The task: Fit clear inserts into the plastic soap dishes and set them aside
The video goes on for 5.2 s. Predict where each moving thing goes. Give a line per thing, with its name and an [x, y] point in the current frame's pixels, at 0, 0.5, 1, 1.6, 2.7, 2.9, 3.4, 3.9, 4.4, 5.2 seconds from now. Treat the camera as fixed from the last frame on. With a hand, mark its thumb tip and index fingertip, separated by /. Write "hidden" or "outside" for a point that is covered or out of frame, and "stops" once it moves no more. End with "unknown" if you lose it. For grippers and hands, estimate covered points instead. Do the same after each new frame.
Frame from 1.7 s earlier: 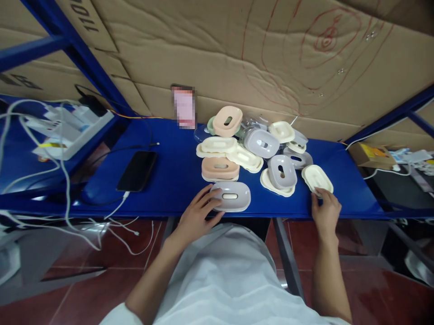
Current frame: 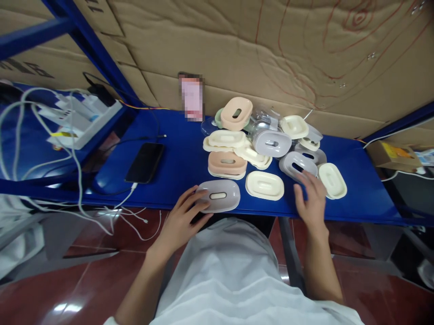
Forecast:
lavender soap dish: [218, 195] [232, 199] [230, 198] [234, 198] [233, 203] [233, 203] [228, 203] [227, 193] [231, 192] [230, 191]
lavender soap dish: [298, 166] [298, 166] [283, 174] [262, 184] [235, 194] [237, 192] [233, 195] [296, 176] stops
lavender soap dish: [272, 143] [272, 143] [272, 143] [272, 143] [272, 143] [272, 143] [272, 143] [272, 143] [270, 142] [307, 142]
left hand: [209, 211]/[211, 206] [220, 214]/[223, 209] [219, 213]/[221, 208] [224, 212]/[225, 194] [225, 209]/[216, 184] [227, 208]/[219, 183] [231, 215]/[217, 181] [225, 210]/[223, 192] [227, 208]/[228, 192] [224, 205]/[227, 190]
right hand: [294, 189]/[292, 176] [329, 191]/[335, 185] unknown

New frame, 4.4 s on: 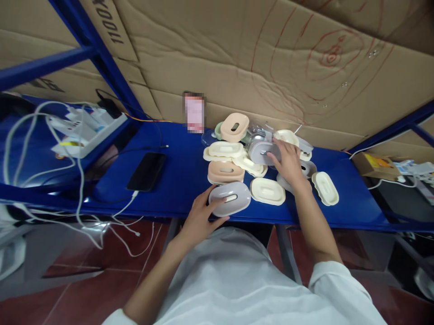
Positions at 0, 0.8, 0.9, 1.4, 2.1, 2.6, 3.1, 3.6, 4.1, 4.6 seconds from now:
lavender soap dish: [230, 199] [229, 197] [230, 196] [230, 197] [229, 197] [228, 202] [229, 202] [242, 205] [297, 194] [342, 185]
lavender soap dish: [288, 181] [288, 181] [288, 181] [288, 181] [288, 181] [288, 181] [288, 181] [288, 181] [288, 181] [267, 191]
lavender soap dish: [265, 153] [297, 152] [302, 152] [298, 156] stops
cream soap dish base: [268, 191] [268, 191] [268, 191] [268, 191] [268, 191] [268, 191] [268, 191] [268, 191] [263, 199] [244, 205]
clear plastic insert: hidden [263, 148] [263, 148] [255, 147] [258, 177] [227, 198] [229, 198] [242, 202] [297, 191] [342, 182]
left hand: [225, 215]/[227, 200] [223, 212]/[226, 198] [222, 212]/[226, 198] [223, 213]/[223, 194] [222, 213]/[215, 186] [224, 216]/[219, 188] [223, 216]/[221, 191] [231, 221]/[228, 191] [253, 222]/[260, 205] [231, 216]/[236, 210]

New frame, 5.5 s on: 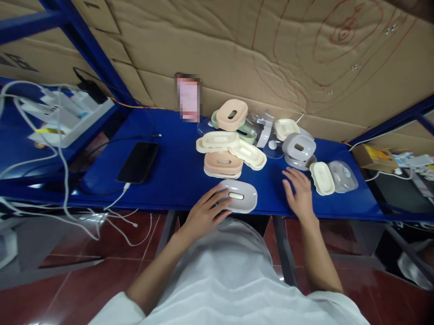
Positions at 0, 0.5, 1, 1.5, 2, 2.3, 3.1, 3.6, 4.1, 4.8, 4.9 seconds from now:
lavender soap dish: [238, 196] [237, 196] [238, 195] [235, 198] [235, 197] [239, 195] [352, 209] [338, 170] stops
lavender soap dish: [299, 146] [299, 146] [299, 146] [299, 146] [299, 146] [299, 146] [299, 146] [299, 146] [299, 146] [299, 148] [291, 157]
cream soap dish base: [322, 178] [322, 178] [322, 178] [322, 178] [322, 178] [322, 178] [322, 178] [322, 178] [319, 183] [252, 199] [249, 198]
clear plastic insert: [273, 146] [277, 145] [283, 179] [236, 194] [237, 193] [240, 191] [353, 206] [338, 168] stops
left hand: [228, 211]/[233, 202] [229, 210]/[233, 202] [227, 210]/[233, 200] [228, 210]/[224, 183] [228, 209]/[223, 183] [227, 207]/[226, 185] [224, 205]/[228, 188] [225, 205]/[230, 193] [223, 201]/[227, 185] [234, 211]/[242, 207] [233, 211]/[241, 206]
right hand: [277, 188]/[273, 174] [279, 155]/[276, 155] [287, 190]/[297, 176] [252, 208]/[248, 190] [238, 212]/[232, 194] [241, 209]/[240, 189] [338, 209]/[366, 208] [334, 173]/[345, 169] [310, 197]/[315, 188] [296, 161]/[294, 154] [289, 172]/[289, 161]

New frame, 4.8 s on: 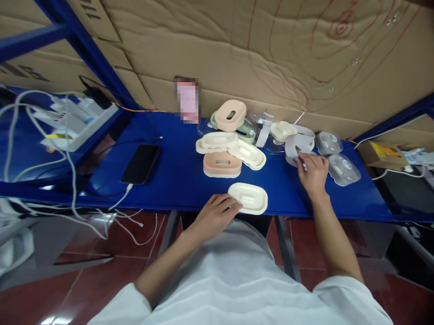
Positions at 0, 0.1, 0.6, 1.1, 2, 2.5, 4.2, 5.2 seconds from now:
lavender soap dish: [298, 147] [290, 156] [244, 192] [241, 197] [238, 198] [236, 199] [337, 139] [337, 139]
lavender soap dish: [294, 161] [294, 161] [294, 161] [294, 161] [294, 161] [294, 161] hidden [239, 202]
clear plastic insert: [261, 118] [261, 118] [261, 118] [261, 124] [240, 191] [236, 194] [339, 137] [339, 137]
left hand: [234, 211]/[242, 207] [232, 212]/[240, 207] [229, 209]/[233, 200] [228, 208]/[232, 201] [230, 210]/[227, 188] [229, 209]/[228, 183] [217, 193]/[220, 180] [232, 215]/[237, 209]
right hand: [297, 160]/[295, 153] [290, 171]/[289, 161] [239, 214]/[232, 204] [246, 137]/[253, 130] [265, 208]/[260, 196] [244, 212]/[233, 200] unknown

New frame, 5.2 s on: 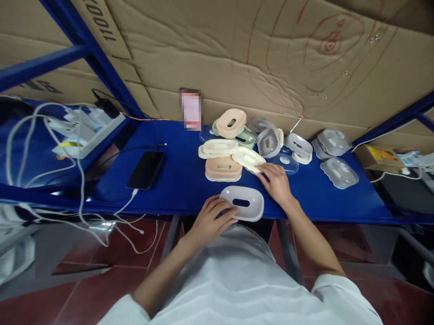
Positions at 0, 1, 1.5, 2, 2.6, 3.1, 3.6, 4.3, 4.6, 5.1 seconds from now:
lavender soap dish: [242, 203] [254, 195] [251, 200] [246, 201] [251, 198] [351, 168] stops
cream soap dish base: hidden [252, 161] [252, 161] [252, 161] [252, 161] [252, 161] [252, 161] [251, 160] [256, 182] [248, 192]
clear plastic insert: [285, 162] [285, 162] [283, 170] [247, 195] [250, 194] [352, 165] stops
left hand: [234, 218]/[239, 212] [247, 210]/[252, 204] [239, 213]/[246, 204] [241, 213]/[241, 186] [239, 211]/[241, 189] [237, 210]/[242, 196] [236, 205]/[242, 192] [231, 195]/[233, 179] [240, 197]/[244, 184] [239, 204]/[246, 201]
right hand: [257, 174]/[253, 167] [267, 210]/[263, 197] [283, 185]/[290, 172] [260, 215]/[258, 198] [260, 212]/[263, 194] [338, 169]/[365, 167] unknown

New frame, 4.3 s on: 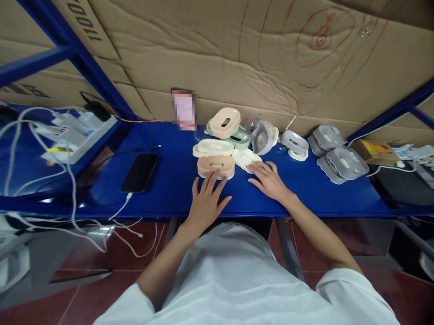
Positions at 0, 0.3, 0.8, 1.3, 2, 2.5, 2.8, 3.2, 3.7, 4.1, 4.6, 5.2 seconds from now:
lavender soap dish: [262, 138] [262, 138] [261, 145] [269, 179] [253, 186] [235, 194] [236, 194] [235, 195] [233, 195] [231, 197] [235, 196] [235, 196]
lavender soap dish: [294, 142] [294, 142] [294, 142] [294, 142] [294, 142] [294, 142] [294, 142] [294, 142] [294, 142] [294, 142] [295, 141] [291, 150]
cream soap dish base: [247, 160] [251, 182] [244, 192] [239, 195] [237, 196] hidden hidden hidden hidden hidden hidden hidden
clear plastic insert: hidden hidden [259, 139] [259, 139] [259, 139] [259, 139] [262, 138] [265, 146] [233, 187] [230, 194] [232, 193] [233, 193]
left hand: [228, 196]/[229, 179] [236, 197]/[240, 184] [236, 204]/[243, 201] [230, 206]/[235, 202] [230, 206]/[236, 192] [231, 207]/[237, 200] [231, 207]/[236, 201] [230, 209]/[234, 202] [230, 206]/[226, 181] [231, 207]/[227, 188] [230, 206]/[229, 186] [229, 206]/[230, 186]
right hand: [254, 175]/[251, 168] [265, 157]/[267, 153] [261, 150]/[261, 154] [267, 190]/[268, 178] [262, 198]/[257, 190] [248, 187]/[239, 177] [244, 151]/[244, 137] [260, 148]/[265, 143] [254, 194]/[252, 182] [240, 210]/[234, 190] [276, 165]/[277, 150] [290, 158]/[292, 155]

